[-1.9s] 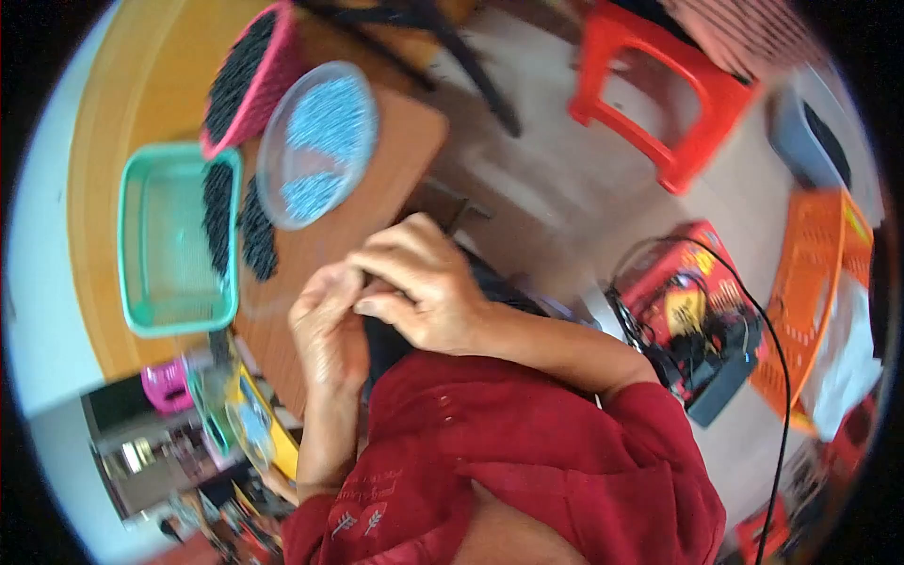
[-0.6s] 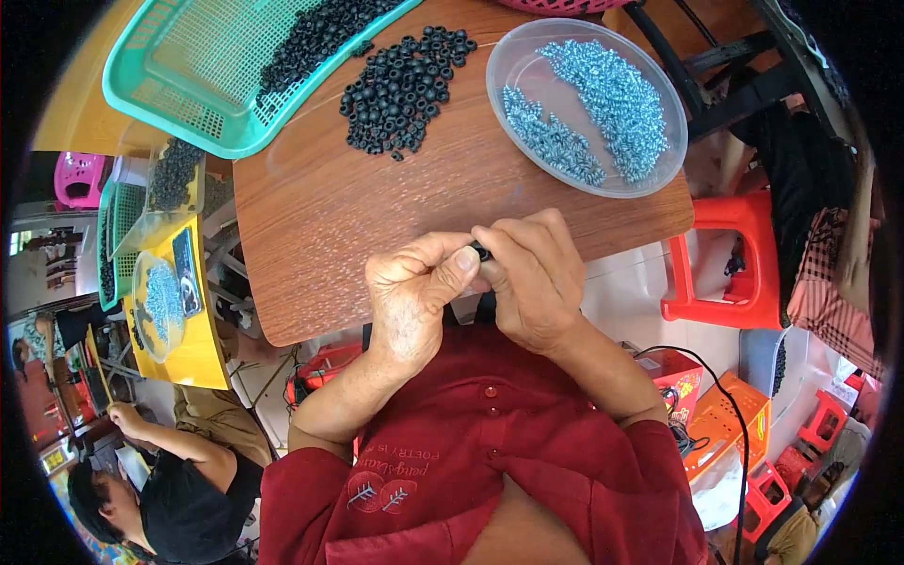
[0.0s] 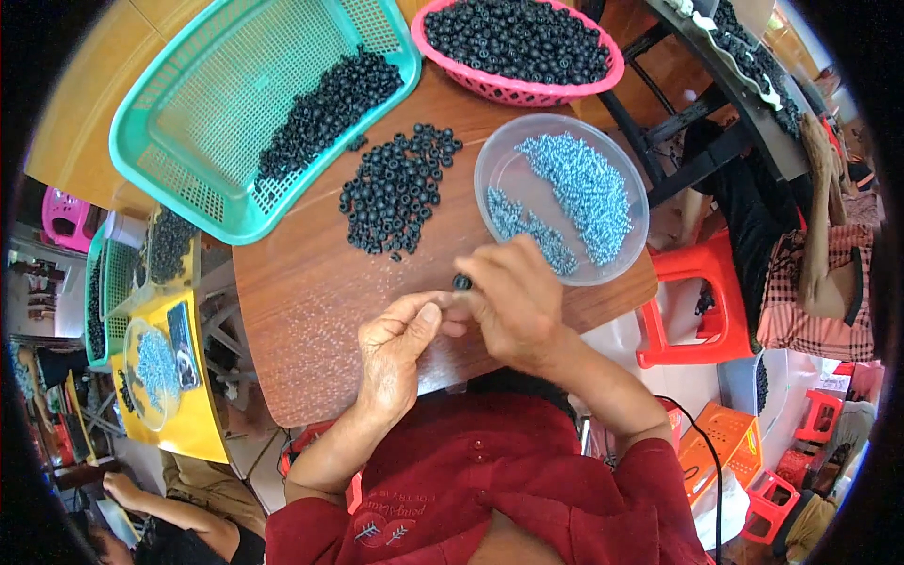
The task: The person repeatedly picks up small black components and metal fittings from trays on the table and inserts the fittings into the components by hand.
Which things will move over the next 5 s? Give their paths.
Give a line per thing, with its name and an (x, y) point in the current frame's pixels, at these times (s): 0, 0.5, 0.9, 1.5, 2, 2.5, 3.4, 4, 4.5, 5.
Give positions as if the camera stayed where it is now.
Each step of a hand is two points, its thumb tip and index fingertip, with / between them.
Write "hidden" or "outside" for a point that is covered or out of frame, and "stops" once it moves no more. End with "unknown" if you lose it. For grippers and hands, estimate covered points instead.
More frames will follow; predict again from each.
black rounded plastic component: hidden hidden hidden hidden (363, 251) (446, 292) (457, 308) (460, 308) (460, 309) (449, 293)
left hand: (432, 310)/(447, 301) (338, 270)/(333, 248) (326, 228)/(322, 215) (340, 217)/(331, 215) (365, 262)/(354, 241) (431, 297)/(443, 279) (455, 310)/(459, 301) (456, 309)/(461, 301) (457, 309)/(461, 301) (441, 293)/(451, 287)
right hand: (466, 291)/(469, 261) (544, 20)/(547, 2) (514, 98)/(513, 85) (508, 171)/(504, 159) (508, 232)/(503, 218) (462, 303)/(459, 284) (558, 201)/(557, 195) (542, 174)/(534, 165) (503, 163)/(507, 157) (521, 171)/(522, 167)

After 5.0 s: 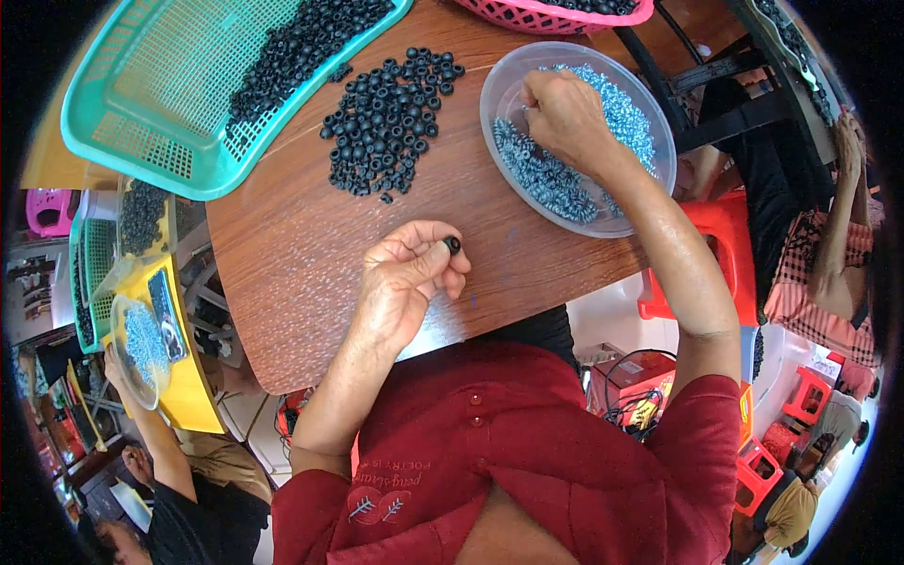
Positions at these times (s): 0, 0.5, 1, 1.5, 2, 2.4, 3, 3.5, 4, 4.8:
black rounded plastic component: (451, 244) (455, 244) (450, 248) (410, 253) (374, 258) (369, 255) (383, 256) (403, 258) (412, 261) (431, 268)
small black ring cap: (386, 198) (386, 198) (386, 198) (386, 198) (393, 207) (399, 215) (408, 228) (410, 254) (417, 256) hidden
left hand: (441, 246)/(453, 237) (442, 245)/(455, 236) (437, 254)/(444, 236) (417, 255)/(424, 238) (363, 266)/(373, 249) (358, 262)/(368, 246) (371, 262)/(380, 245) (401, 268)/(399, 247) (413, 272)/(407, 246) (420, 266)/(422, 260)
right hand: (536, 106)/(537, 102) (517, 186)/(510, 167) (466, 256)/(456, 235) (452, 281)/(423, 251) (400, 215)/(392, 204) (386, 224)/(392, 219) (421, 240)/(410, 227) (418, 265)/(410, 248) (431, 263)/(420, 249) (450, 281)/(439, 252)

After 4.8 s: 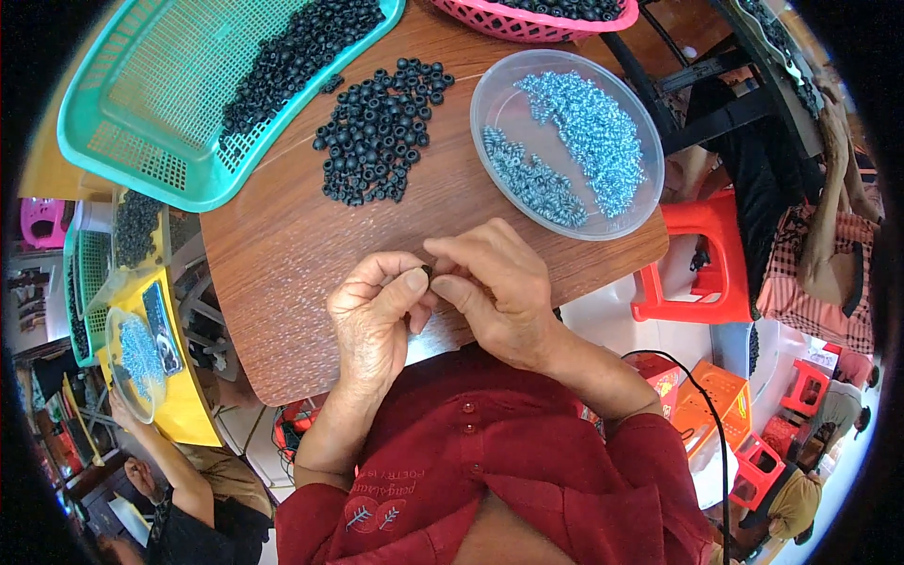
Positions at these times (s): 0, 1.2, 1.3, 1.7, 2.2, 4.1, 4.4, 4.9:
black rounded plastic component: (425, 273) hidden hidden (473, 141) hidden hidden hidden hidden
left hand: (414, 271)/(415, 265) (430, 255)/(447, 266) (427, 255)/(449, 269) (318, 197)/(314, 184) (323, 147)/(310, 143) (432, 264)/(410, 220) (432, 261)/(424, 232) (428, 249)/(429, 229)
right hand: (444, 285)/(433, 256) (448, 278)/(440, 250) (448, 278)/(440, 249) (473, 159)/(472, 127) outside (451, 263)/(440, 240) (448, 254)/(443, 233) (468, 276)/(450, 238)

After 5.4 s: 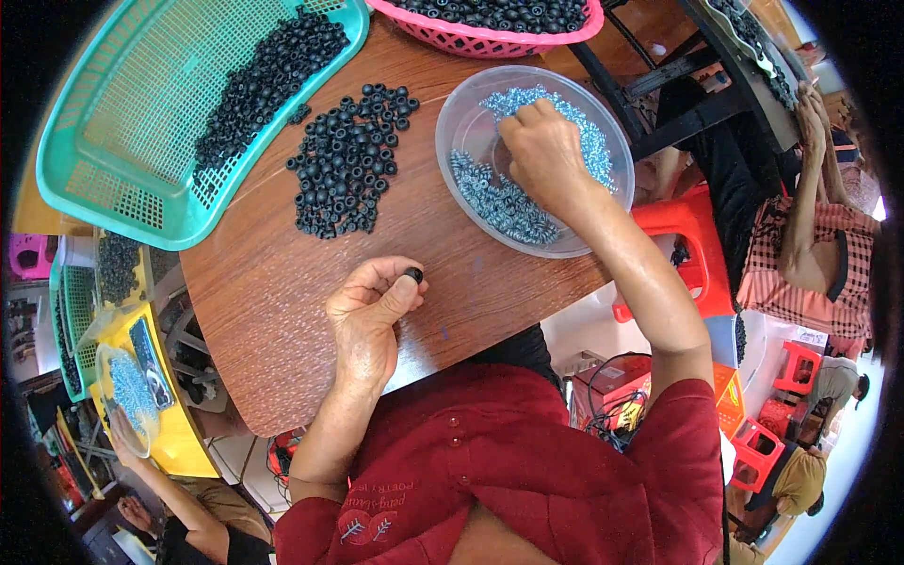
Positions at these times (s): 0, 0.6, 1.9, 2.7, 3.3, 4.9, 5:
right hand: (516, 148)/(516, 139) (508, 128)/(494, 117) (505, 129)/(489, 119) (504, 125)/(484, 118) (485, 128)/(467, 119) (443, 279)/(436, 266) (438, 288)/(433, 275)

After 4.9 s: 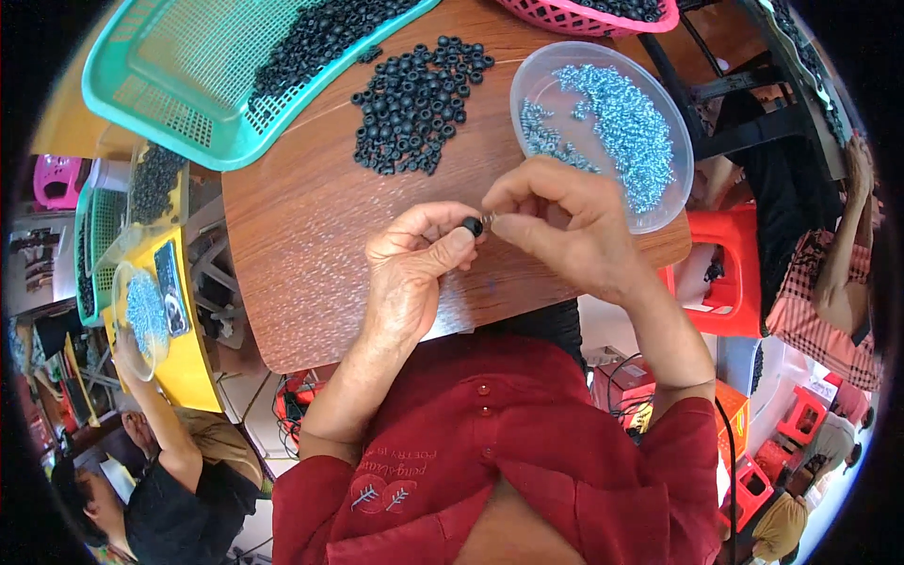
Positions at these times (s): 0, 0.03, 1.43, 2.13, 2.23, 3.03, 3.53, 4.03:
black rounded plastic component: (472, 226) (471, 228) (380, 234) (367, 233) (369, 231) (376, 219) (380, 211) (401, 220)
small metal fitting: (486, 220) (482, 224) (381, 233) (369, 229) (369, 228) hidden hidden hidden
small black ring cap: hidden hidden hidden hidden (381, 186) (396, 223) (396, 221) (429, 215)
left hand: (467, 236)/(468, 215) (467, 239)/(468, 217) (369, 246)/(380, 223) (358, 244)/(365, 224) (361, 240)/(366, 222) (379, 226)/(374, 206) (378, 222)/(375, 201) (397, 229)/(401, 207)
right hand: (505, 225)/(500, 210) (499, 233)/(496, 218) (410, 180)/(404, 170) (391, 190)/(391, 184) (398, 192)/(399, 186) (412, 235)/(419, 228) (411, 230)/(404, 215) (444, 229)/(441, 211)

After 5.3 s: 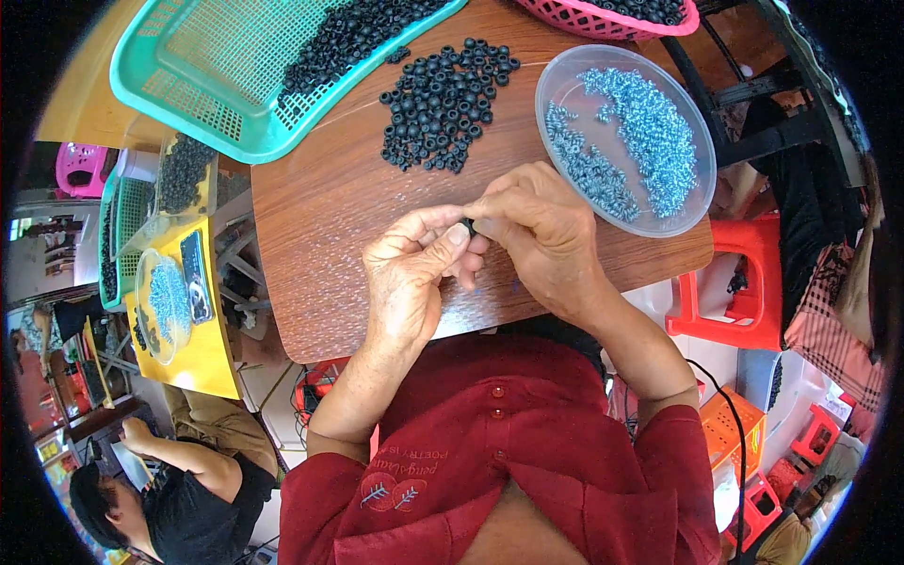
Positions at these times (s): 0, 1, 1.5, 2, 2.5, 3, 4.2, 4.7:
black rounded plastic component: (466, 226) (484, 223) (475, 229) (476, 224) (480, 213) (476, 206) (467, 232) (460, 218)
left hand: (460, 230)/(464, 215) (458, 222)/(481, 234) (459, 228)/(475, 235) (466, 225)/(480, 234) (470, 219)/(484, 216) (465, 214)/(475, 201) (462, 231)/(478, 244) (457, 228)/(471, 219)
right hand: (485, 224)/(481, 214) (484, 247)/(490, 210) (474, 256)/(479, 217) (477, 249)/(480, 211) (479, 239)/(481, 200) (483, 224)/(474, 185) (477, 262)/(486, 241) (481, 243)/(469, 201)

